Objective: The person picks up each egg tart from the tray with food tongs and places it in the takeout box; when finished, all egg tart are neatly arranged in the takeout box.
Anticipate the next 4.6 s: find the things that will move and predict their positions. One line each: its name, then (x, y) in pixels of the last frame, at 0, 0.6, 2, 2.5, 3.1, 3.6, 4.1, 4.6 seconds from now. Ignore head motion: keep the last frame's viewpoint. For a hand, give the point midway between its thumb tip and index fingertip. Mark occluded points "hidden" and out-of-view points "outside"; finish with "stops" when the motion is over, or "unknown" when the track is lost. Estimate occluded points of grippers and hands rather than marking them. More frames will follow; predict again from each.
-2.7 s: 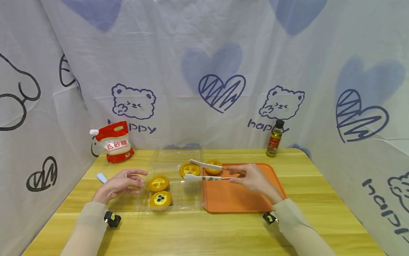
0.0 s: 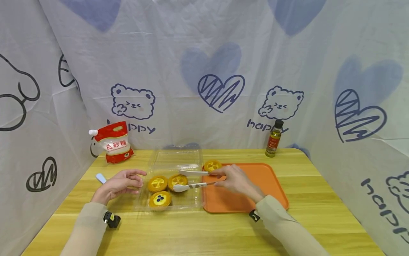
white-tipped metal food tongs: (206, 178) (211, 178) (232, 170) (238, 169) (237, 171) (235, 170) (236, 170) (238, 167)
right hand: (210, 177) (216, 175) (237, 169) (243, 169) (240, 170) (239, 169) (240, 169) (242, 166)

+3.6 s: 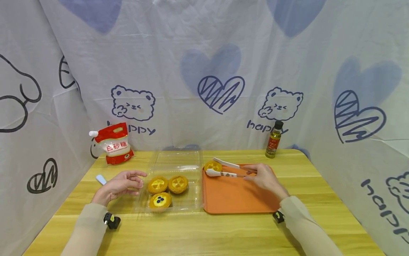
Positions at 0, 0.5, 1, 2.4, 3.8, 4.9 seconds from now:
white-tipped metal food tongs: (235, 171) (236, 171) (238, 168) (220, 173) (210, 181) (213, 178)
egg tart with yellow topping: (213, 168) (214, 168) (214, 164) (193, 178) (189, 197) (189, 198)
right hand: (239, 170) (241, 170) (242, 167) (226, 169) (219, 171) (221, 172)

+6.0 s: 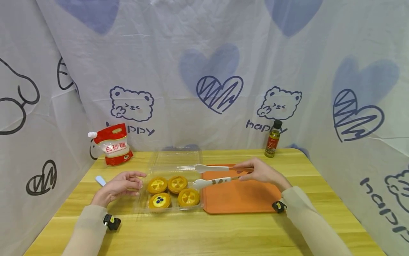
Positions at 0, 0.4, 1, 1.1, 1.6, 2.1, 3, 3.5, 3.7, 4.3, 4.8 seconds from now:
white-tipped metal food tongs: (228, 174) (233, 175) (242, 173) (245, 173) (256, 174) (263, 172) (278, 171) (286, 174) (289, 175) (292, 180) (292, 181)
right hand: (232, 171) (238, 172) (249, 174) (252, 174) (262, 176) (269, 176) (282, 178) (289, 180) (292, 182) (295, 185) (295, 187)

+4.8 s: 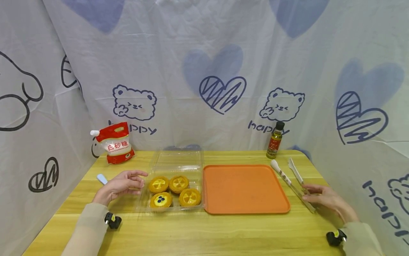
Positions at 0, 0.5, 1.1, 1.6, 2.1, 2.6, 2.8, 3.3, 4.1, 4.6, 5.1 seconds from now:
left hand: (148, 177) (148, 177) (147, 177) (147, 177) (147, 175) (148, 172) (147, 169) (146, 158) (151, 160) stops
right hand: (296, 188) (295, 188) (294, 189) (293, 184) (280, 178) (256, 176) (250, 175) (230, 173) (206, 168) (204, 164) (203, 162)

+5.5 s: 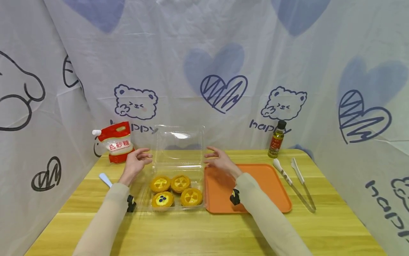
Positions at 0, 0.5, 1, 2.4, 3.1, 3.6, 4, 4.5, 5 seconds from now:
left hand: (152, 153) (151, 153) (150, 154) (150, 159) (149, 165) (148, 173) (146, 180) stops
right hand: (205, 153) (204, 154) (204, 154) (204, 158) (203, 165) (204, 173) (204, 179) stops

